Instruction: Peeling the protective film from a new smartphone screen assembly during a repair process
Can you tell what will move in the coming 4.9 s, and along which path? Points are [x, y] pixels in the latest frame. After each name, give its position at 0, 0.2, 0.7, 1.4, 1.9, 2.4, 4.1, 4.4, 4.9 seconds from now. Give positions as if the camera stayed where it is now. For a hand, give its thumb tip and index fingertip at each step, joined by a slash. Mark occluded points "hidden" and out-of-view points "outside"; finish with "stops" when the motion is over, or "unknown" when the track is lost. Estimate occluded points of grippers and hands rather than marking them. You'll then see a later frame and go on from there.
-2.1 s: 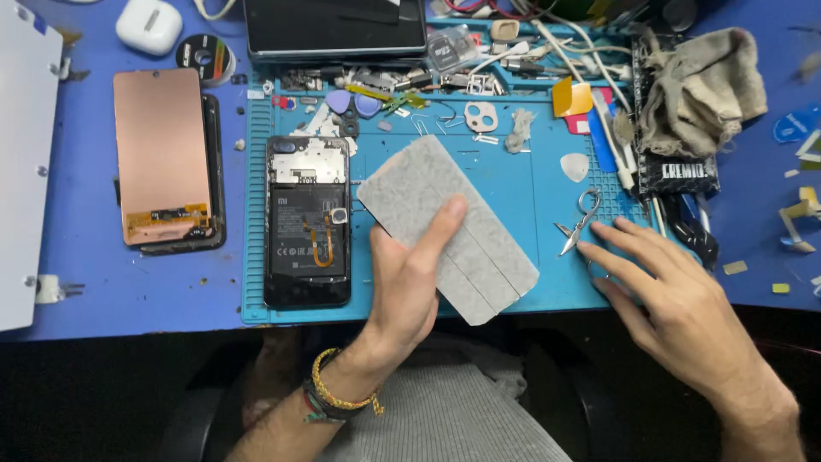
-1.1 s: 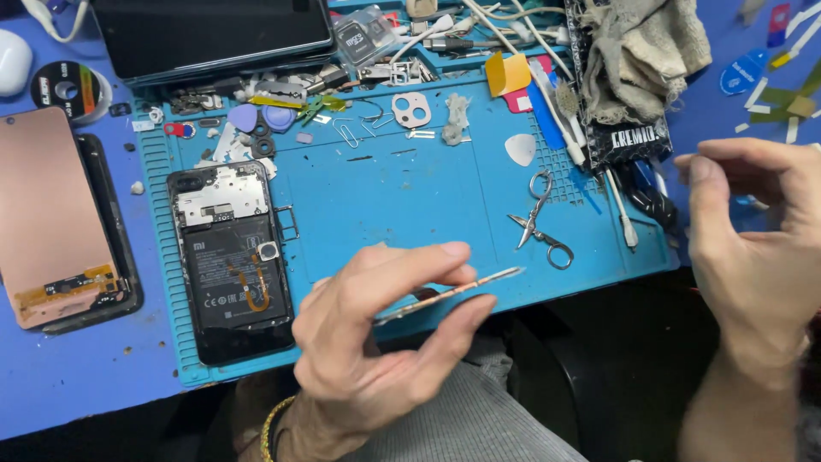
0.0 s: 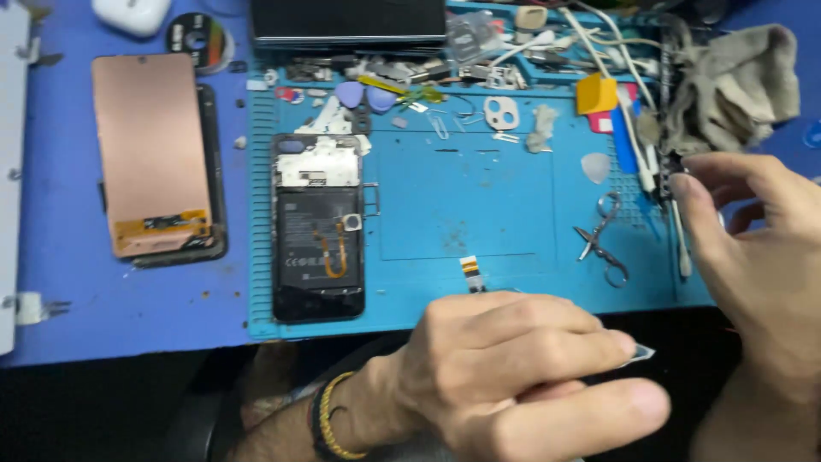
phone screen assembly with gray protective film: [603, 353] [558, 329] [530, 329] [507, 359] [560, 352] [585, 363] [557, 347] [557, 346] [599, 336]
crumpled gray cloth: [734, 90] [734, 90] [734, 90] [734, 90] [734, 90] hidden outside outside outside
black box with white lettering: [693, 135] [693, 135] [693, 135] [693, 135] [693, 135] hidden [756, 117] [769, 88] [794, 33]
left hand: [583, 385]/[645, 396] [508, 418]/[527, 393] [535, 429]/[556, 377] [485, 405]/[507, 396] [526, 403]/[522, 389] [578, 426]/[582, 381] [564, 331]/[553, 316] [556, 334]/[550, 315] [589, 354]/[581, 306]
right hand: [683, 175]/[690, 165] [731, 193]/[741, 181] [586, 140]/[597, 122] [646, 281]/[674, 243] [630, 267]/[635, 261] [630, 256]/[635, 257] [797, 100]/outside unknown

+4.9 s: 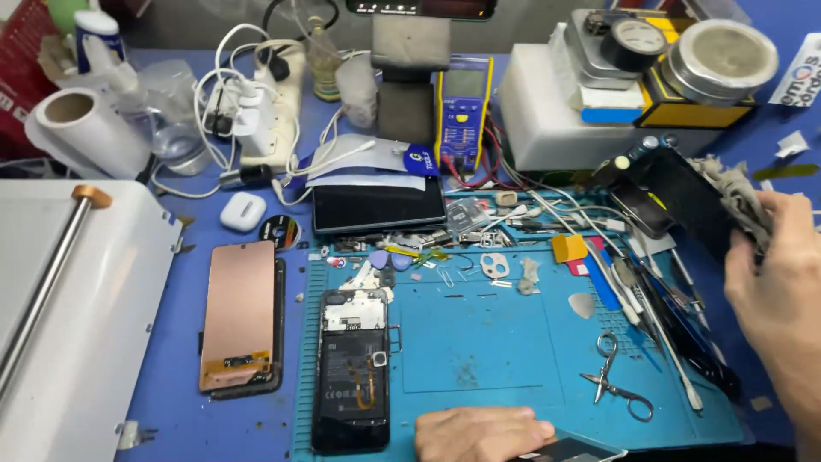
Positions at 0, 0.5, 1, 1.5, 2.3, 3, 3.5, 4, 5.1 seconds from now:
phone screen assembly with gray protective film: [564, 450] [554, 455] [552, 451] [557, 453] [555, 453] outside outside [543, 398] [541, 442]
razor blade with yellow tape: [402, 246] [402, 246] [402, 246] [402, 246] [402, 246] [402, 246] [507, 283] [641, 330] [609, 347]
crumpled gray cloth: [741, 203] [686, 215] [607, 251] [607, 288] stops
black box with white lettering: [693, 205] [662, 214] [612, 271] [644, 309] stops
left hand: outside/[553, 425] outside/[540, 432] [509, 453]/[540, 431] [514, 445]/[546, 436] [513, 449]/[544, 437] outside/[547, 450] outside/[547, 445] [579, 425]/[545, 374] [568, 394]/[561, 359]
right hand: [743, 235]/[752, 202] [725, 272]/[714, 241] [637, 268]/[639, 240] [574, 282]/[571, 245] [508, 269]/[504, 261] [449, 259]/[448, 246] [425, 237]/[422, 252] [637, 332]/[657, 324] [604, 363]/[615, 355]

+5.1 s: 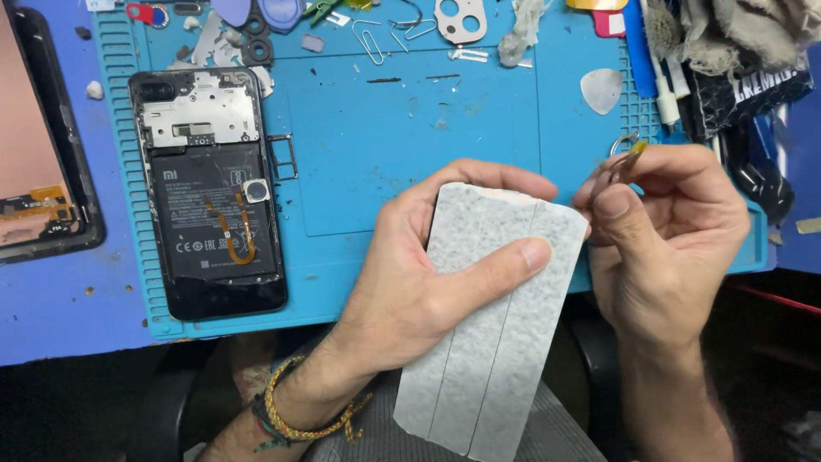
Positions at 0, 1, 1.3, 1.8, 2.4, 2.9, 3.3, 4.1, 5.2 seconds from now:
razor blade with yellow tape: [625, 164] [611, 190] [615, 192] [618, 197] [628, 199] [629, 208] [627, 208] [635, 195] [636, 221]
left hand: [544, 252]/[543, 189] [544, 245]/[516, 137] [546, 249]/[519, 142] [544, 249]/[520, 144] [539, 251]/[513, 152] [542, 255]/[522, 161] [540, 255]/[522, 172] [539, 262]/[528, 204] [546, 259]/[534, 205]
right hand: [612, 191]/[629, 176] [608, 198]/[624, 192] [610, 197]/[613, 195] [609, 198]/[613, 200] [617, 201]/[622, 204] [620, 209]/[622, 207] [612, 207]/[621, 211] [620, 219]/[629, 212] [615, 220]/[626, 221]

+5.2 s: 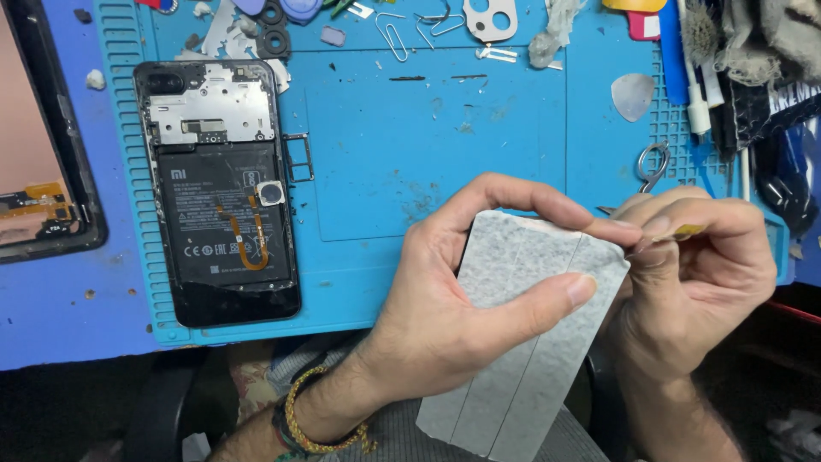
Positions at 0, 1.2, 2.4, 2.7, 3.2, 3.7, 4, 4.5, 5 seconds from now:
phone screen assembly with gray protective film: [522, 341] [510, 343] [528, 325] [521, 341] [512, 354] [481, 368] [477, 365] [470, 364] [462, 371]
razor blade with yellow tape: [670, 236] [659, 253] [640, 210] [619, 223] [619, 227] [647, 223] [619, 217] [594, 235] [580, 243]
left hand: [589, 280]/[575, 221] [583, 284]/[574, 224] [594, 275]/[572, 217] [595, 263]/[581, 230] [562, 244]/[541, 256] [548, 248]/[536, 256] [550, 243]/[538, 248] [546, 244]/[541, 248] [542, 250]/[533, 254]
right hand: [651, 235]/[656, 234] [683, 215]/[674, 242] [617, 231]/[619, 239] [608, 227]/[613, 253] [611, 229]/[608, 258] [599, 224]/[649, 201] [603, 219]/[617, 203] [587, 222]/[596, 219] [575, 224]/[581, 224]

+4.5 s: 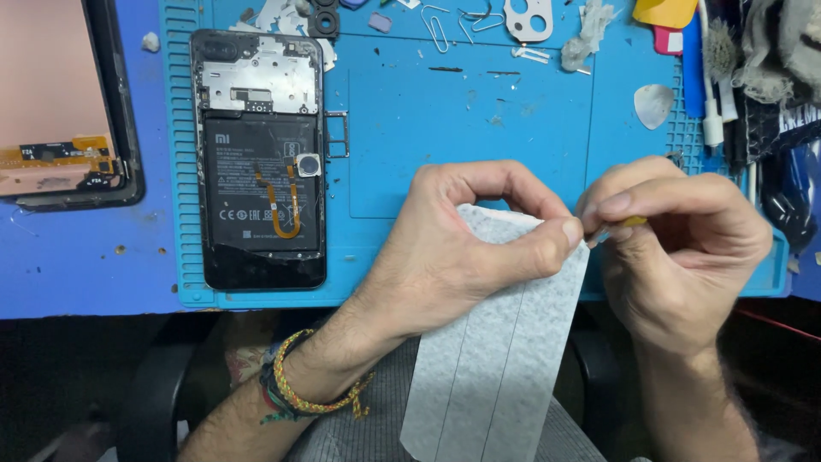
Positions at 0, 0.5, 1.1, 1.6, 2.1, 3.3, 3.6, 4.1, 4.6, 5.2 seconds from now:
razor blade with yellow tape: [616, 228] [601, 236] [597, 239] [603, 247] [601, 253] [612, 258] [608, 262] [620, 266] [615, 264] [611, 266]
left hand: [576, 229]/[569, 235] [571, 235]/[561, 239] [574, 245]/[564, 254] [574, 241]/[560, 250] [575, 248]/[562, 255] [578, 248]/[557, 258] [577, 253]/[562, 260] stops
right hand: [611, 215]/[619, 214] [598, 218]/[602, 219] [590, 227]/[594, 230] [599, 228]/[598, 230] [589, 226]/[598, 237] [604, 226]/[607, 243] [595, 230]/[604, 250] [604, 232]/[612, 247] [607, 234]/[613, 248] [596, 231]/[603, 253]

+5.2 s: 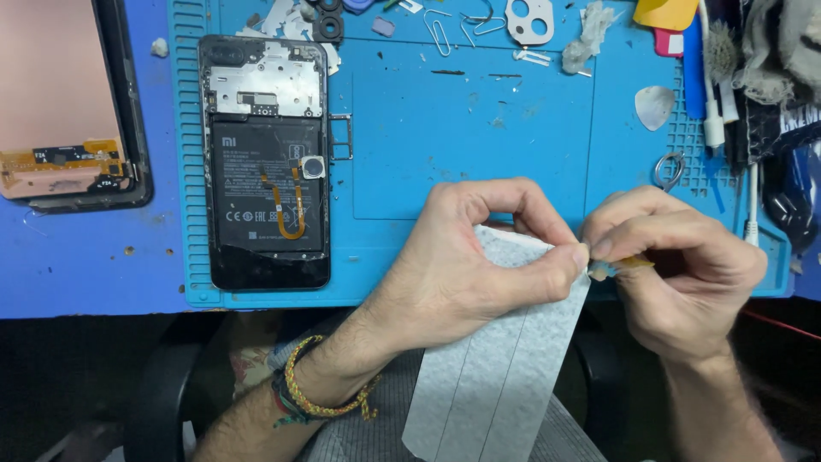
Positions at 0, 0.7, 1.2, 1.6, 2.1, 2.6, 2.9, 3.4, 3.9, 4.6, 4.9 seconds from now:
phone screen assembly with gray protective film: [496, 352] [498, 346] [530, 343] [532, 331] [525, 320] [528, 326] [523, 319] [522, 343] [512, 342] [501, 340] [499, 340]
razor blade with yellow tape: [613, 267] [610, 245] [652, 220] [638, 220] [637, 218] [630, 217] [635, 220] [667, 182] [653, 209] [614, 222] [614, 231]
left hand: [580, 257]/[567, 264] [585, 247]/[566, 256] [593, 247]/[578, 260] [609, 242]/[593, 262] [598, 238]/[587, 256] [589, 235]/[575, 248] [592, 234]/[577, 249] [580, 221]/[566, 233] stops
right hand: [599, 232]/[605, 254] [614, 237]/[633, 220] [616, 252]/[617, 244] [605, 245]/[618, 248] [603, 244]/[612, 252] [591, 244]/[602, 238] [590, 241]/[605, 245] [642, 204]/[636, 198] [600, 213]/[604, 208] [601, 224]/[626, 221] [609, 224]/[621, 223]

